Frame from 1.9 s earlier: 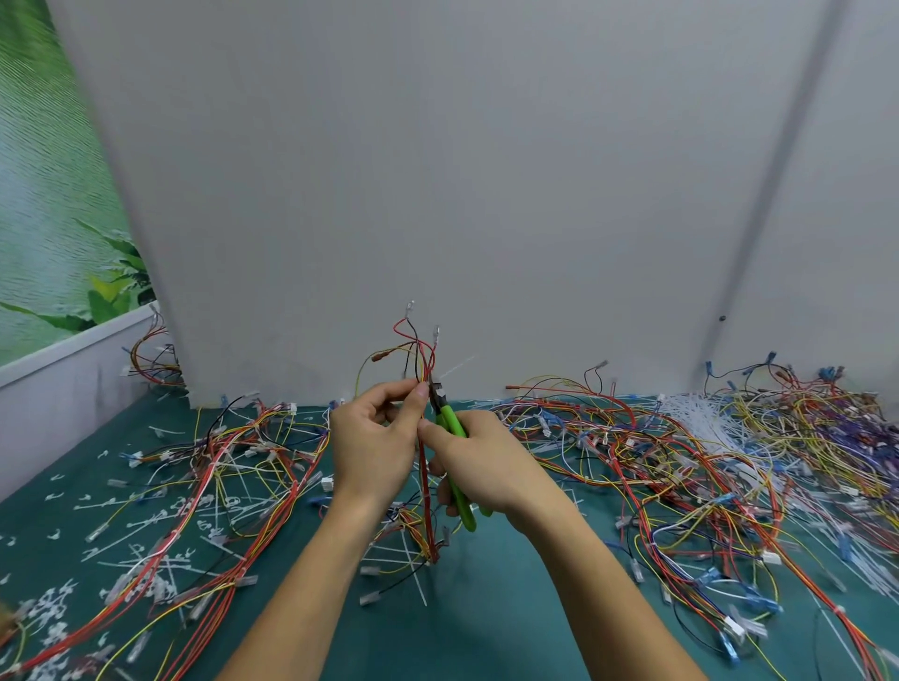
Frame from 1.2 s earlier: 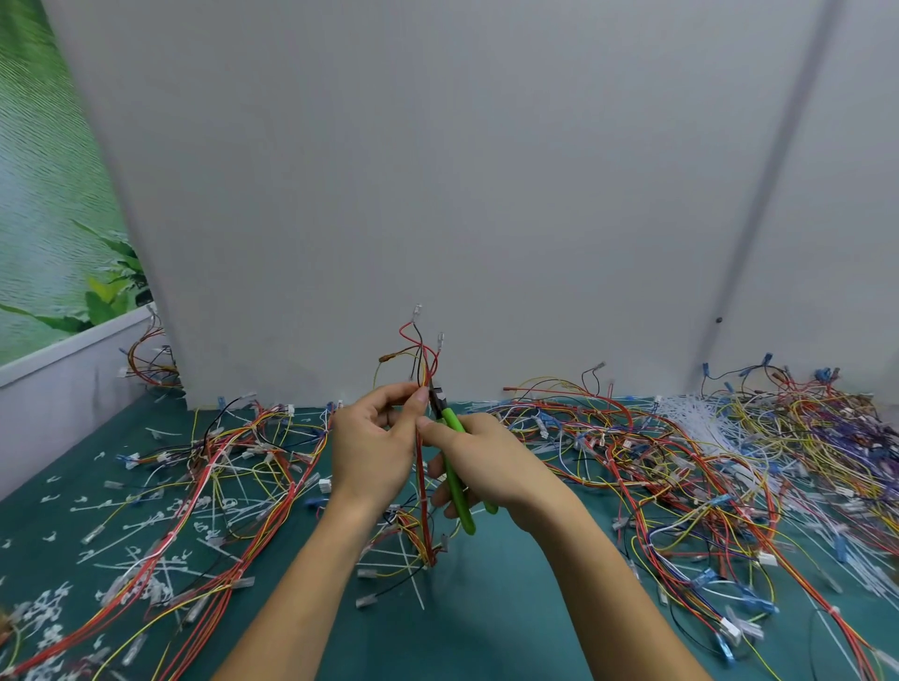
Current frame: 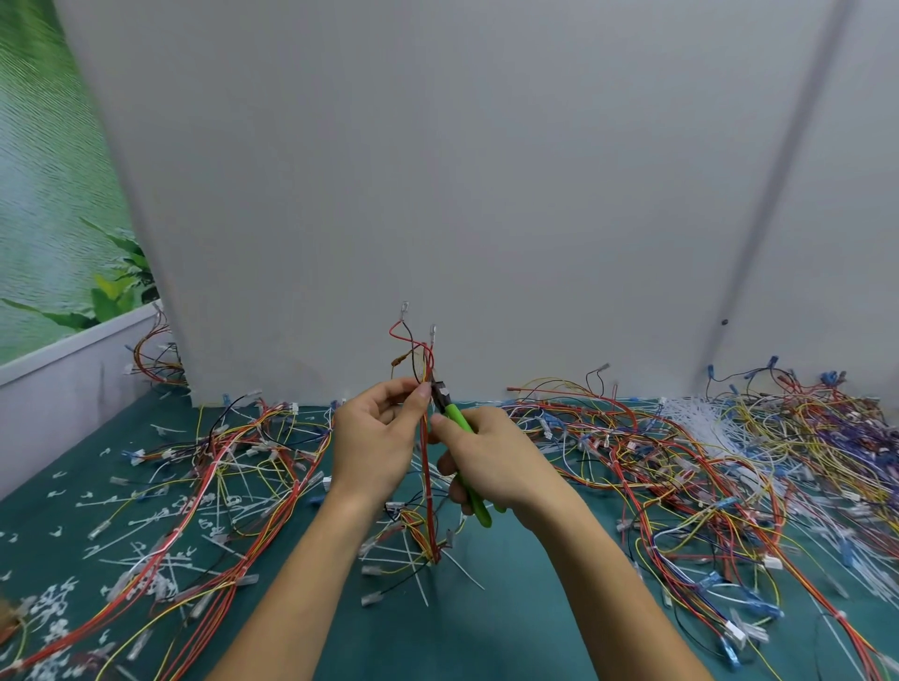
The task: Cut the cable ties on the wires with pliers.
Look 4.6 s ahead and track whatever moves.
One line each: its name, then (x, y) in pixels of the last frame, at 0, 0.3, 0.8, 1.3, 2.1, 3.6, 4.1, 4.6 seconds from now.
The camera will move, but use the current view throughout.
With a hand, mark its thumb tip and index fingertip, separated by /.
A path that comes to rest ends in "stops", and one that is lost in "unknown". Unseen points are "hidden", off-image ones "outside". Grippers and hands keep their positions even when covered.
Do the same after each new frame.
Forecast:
green-handled cutting pliers: (455, 421) (453, 421) (447, 420) (464, 408) (508, 380) (512, 369) (509, 375) (519, 382)
red, yellow and black wire harness: (424, 449) (424, 448) (423, 445) (417, 438) (442, 441) (452, 436) (453, 441) (458, 442)
left hand: (422, 387)/(422, 383) (421, 384)/(419, 379) (420, 381)/(417, 377) (380, 354)/(387, 359) (463, 406)/(450, 411) (455, 388)/(469, 412) (465, 404)/(470, 403) (460, 397)/(459, 406)
right hand: (434, 411)/(434, 446) (431, 409)/(424, 444) (427, 413)/(423, 443) (428, 413)/(430, 424) (453, 392)/(472, 375) (470, 375)/(475, 366) (471, 376)/(472, 377) (473, 380)/(478, 377)

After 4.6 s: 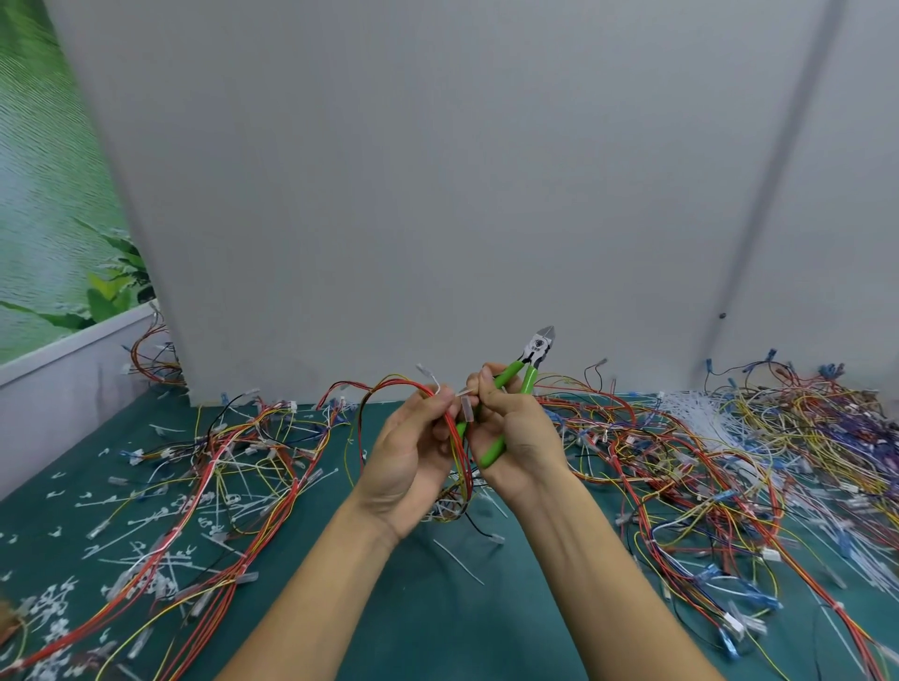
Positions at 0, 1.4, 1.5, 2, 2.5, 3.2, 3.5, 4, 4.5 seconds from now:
green-handled cutting pliers: (515, 378) (502, 373) (501, 372) (500, 372) (506, 380) (513, 368) (505, 381) (515, 381) (538, 388)
left hand: (457, 393)/(456, 402) (459, 389)/(459, 407) (458, 389)/(457, 407) (454, 387)/(456, 401) (452, 389)/(458, 392) (458, 391)/(463, 402) (452, 389)/(459, 395) (453, 391)/(448, 391) (434, 377)/(429, 378)
right hand: (469, 376)/(475, 373) (461, 381)/(460, 396) (460, 381)/(459, 397) (457, 379)/(456, 390) (458, 384)/(464, 391) (470, 371)/(469, 384) (458, 384)/(462, 392) (472, 375)/(471, 379) (507, 368)/(505, 367)

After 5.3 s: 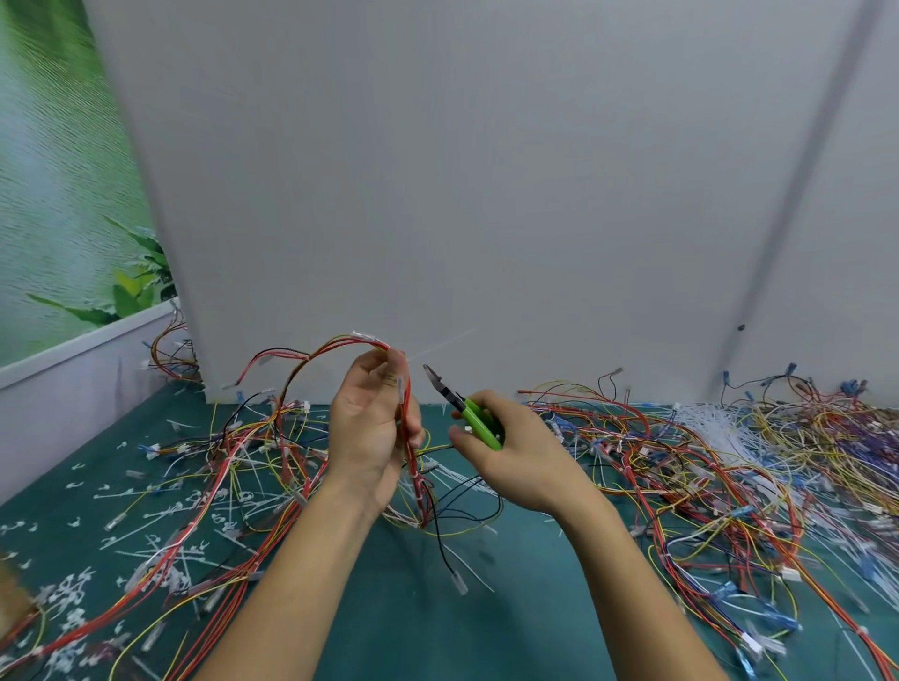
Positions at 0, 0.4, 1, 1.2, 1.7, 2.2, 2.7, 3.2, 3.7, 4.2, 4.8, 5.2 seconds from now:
red, yellow and black wire harness: (409, 431) (411, 431) (419, 435) (426, 436) (424, 436) (424, 436) (424, 437) (423, 438) (423, 441) stops
left hand: (405, 364)/(401, 356) (409, 357)/(419, 354) (413, 363)/(434, 349) (427, 365)/(439, 349) (430, 368)/(436, 349) (433, 370)/(436, 352) (435, 370)/(436, 351) (433, 372)/(431, 355) (436, 376)/(437, 359) stops
right hand: (451, 428)/(459, 423) (449, 422)/(453, 421) (443, 421)/(451, 445) (441, 418)/(443, 441) (438, 421)/(440, 448) (439, 424)/(441, 451) (434, 428)/(437, 449) (441, 428)/(429, 450) (435, 431)/(438, 455) (441, 430)/(436, 455) (432, 434)/(431, 456) (438, 434)/(426, 456)

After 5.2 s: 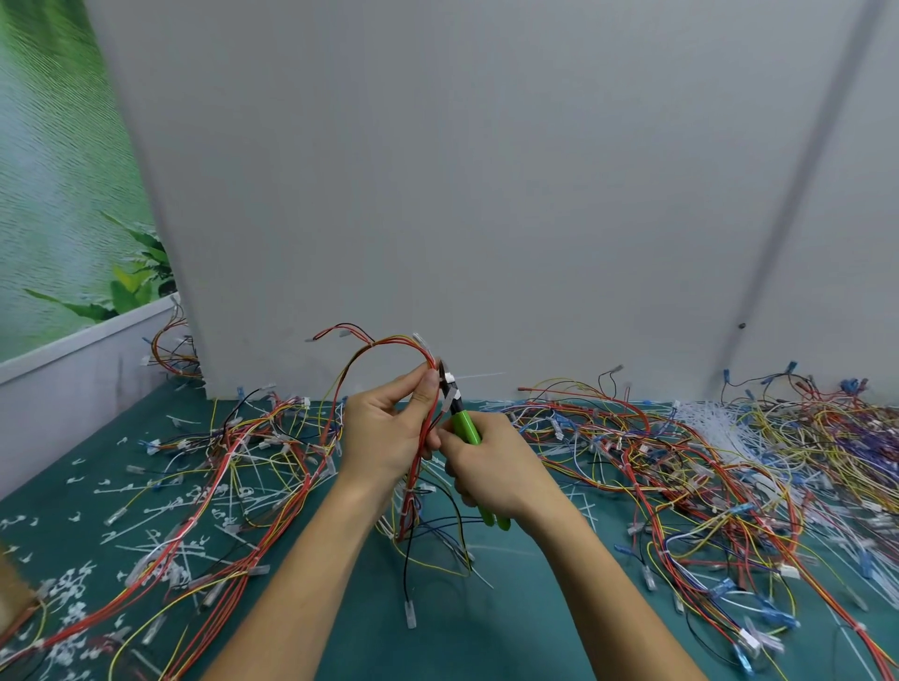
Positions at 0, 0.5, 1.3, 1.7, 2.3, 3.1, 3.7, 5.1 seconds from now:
red, yellow and black wire harness: (421, 442) (409, 443) (412, 443) (414, 446) (417, 455) (414, 456) (412, 453) (413, 486)
left hand: (435, 376)/(438, 360) (422, 374)/(437, 358) (426, 372)/(441, 355) (430, 372)/(439, 348) (431, 369)/(457, 378) (431, 374)/(425, 421) (434, 380)/(431, 416) (434, 388)/(428, 424)
right hand: (437, 431)/(425, 452) (429, 435)/(437, 456) (434, 435)/(433, 458) (436, 436)/(421, 459) (439, 426)/(441, 449) (434, 429)/(433, 454) (440, 436)/(446, 461) (440, 439)/(447, 462)

